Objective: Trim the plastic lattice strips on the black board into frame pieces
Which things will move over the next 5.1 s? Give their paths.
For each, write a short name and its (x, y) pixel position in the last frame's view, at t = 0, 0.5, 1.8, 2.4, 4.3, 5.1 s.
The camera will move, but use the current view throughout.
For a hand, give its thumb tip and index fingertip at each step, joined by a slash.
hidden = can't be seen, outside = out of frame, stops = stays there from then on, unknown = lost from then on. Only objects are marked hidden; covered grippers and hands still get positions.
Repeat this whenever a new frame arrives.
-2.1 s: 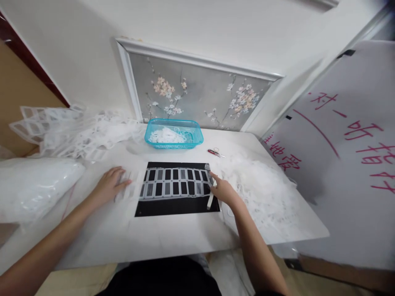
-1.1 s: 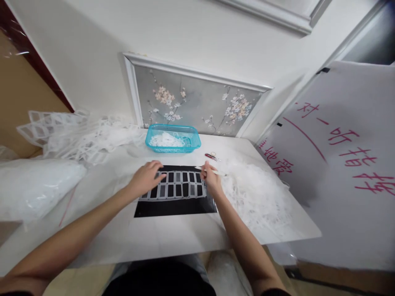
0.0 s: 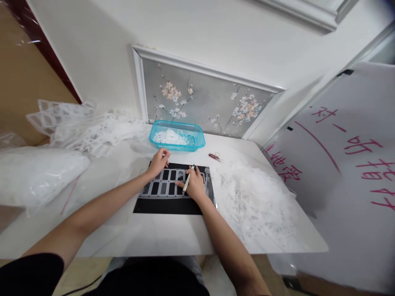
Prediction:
white pen-shaped craft knife: (188, 180) (186, 180) (166, 182) (169, 183) (251, 178) (211, 184)
left hand: (171, 153)/(171, 154) (164, 173)/(163, 172) (158, 171)/(159, 169) (143, 157)/(143, 156) (131, 173)/(132, 168) (159, 169)/(158, 162)
right hand: (177, 182)/(186, 173) (183, 176)/(182, 175) (163, 175)/(163, 178) (165, 176)/(164, 177) (249, 166)/(244, 167) (196, 188)/(197, 192)

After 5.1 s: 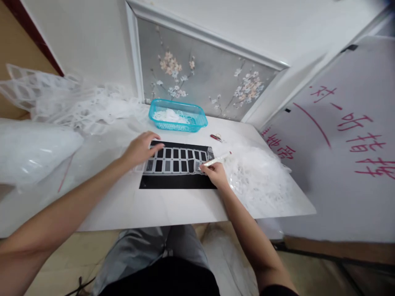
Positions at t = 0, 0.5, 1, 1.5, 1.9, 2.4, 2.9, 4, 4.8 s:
white pen-shaped craft knife: (215, 160) (215, 160) (215, 160) (214, 161) (215, 160) (214, 160) (212, 160) (223, 157) (217, 159)
left hand: (162, 146)/(160, 140) (190, 193)/(194, 177) (190, 192)/(194, 176) (191, 192)/(194, 176) (191, 192)/(194, 176) (191, 192)/(194, 176) (191, 192)/(195, 176) (191, 192)/(195, 175) (189, 179)/(189, 163)
right hand: (201, 164)/(201, 169) (201, 166)/(201, 169) (200, 166)/(201, 170) (199, 167)/(200, 170) (200, 166)/(201, 170) (200, 166)/(200, 170) (199, 166)/(198, 168) (212, 159)/(208, 163) (201, 163)/(200, 166)

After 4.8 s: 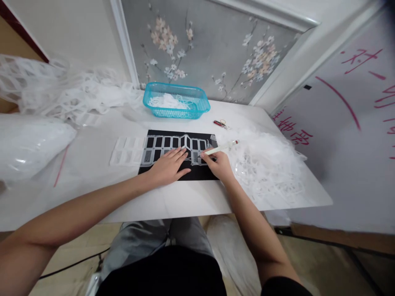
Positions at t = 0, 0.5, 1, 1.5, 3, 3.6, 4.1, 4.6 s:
white pen-shaped craft knife: (220, 148) (219, 157) (207, 165) (231, 153) (224, 159) (223, 169) (227, 164) (236, 150)
left hand: (190, 170)/(190, 153) (182, 163)/(178, 144) (181, 166)/(174, 150) (190, 180)/(196, 165) (189, 180)/(197, 166) (189, 181)/(195, 169) (189, 181)/(195, 166) (183, 182)/(185, 173)
right hand: (202, 153)/(202, 156) (216, 150)/(213, 148) (208, 156)/(213, 159) (216, 145)/(211, 151) (200, 160)/(203, 164) (202, 162)/(199, 163) (212, 150)/(211, 153) (215, 143)/(217, 145)

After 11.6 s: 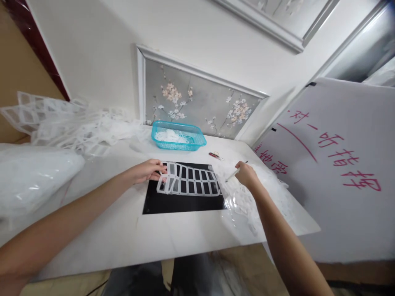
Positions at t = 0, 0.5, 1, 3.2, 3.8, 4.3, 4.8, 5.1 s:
white pen-shaped craft knife: (235, 173) (192, 172) (185, 165) hidden (178, 177) (177, 178) stops
left hand: (170, 167)/(162, 168) (164, 170)/(164, 163) (166, 176)/(165, 168) (161, 173)/(164, 165) (155, 192)/(170, 164) stops
right hand: (238, 172)/(235, 168) (179, 167)/(178, 171) (169, 170)/(170, 177) unknown

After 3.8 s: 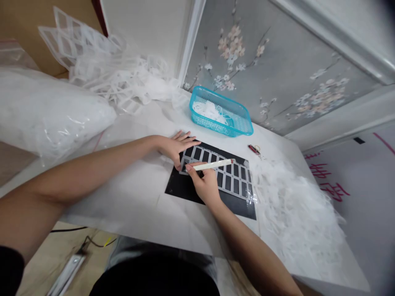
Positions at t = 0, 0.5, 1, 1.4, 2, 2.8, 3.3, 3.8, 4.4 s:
white pen-shaped craft knife: (210, 165) (209, 165) (208, 166) (207, 168) (209, 167) (209, 164) (212, 162) (218, 163) (214, 161)
left hand: (179, 169)/(201, 144) (178, 169)/(199, 144) (179, 169)/(199, 144) (179, 170)/(199, 144) (179, 169)/(199, 144) (179, 172)/(200, 144) (189, 151)/(197, 134) (188, 155)/(180, 167) (184, 166)/(179, 168)
right hand: (188, 166)/(187, 167) (187, 167)/(185, 168) (187, 167)/(185, 167) (188, 168)/(184, 169) (188, 167)/(185, 169) (186, 164)/(185, 169) (191, 162)/(185, 166) (199, 159)/(191, 163) (195, 160)/(186, 165)

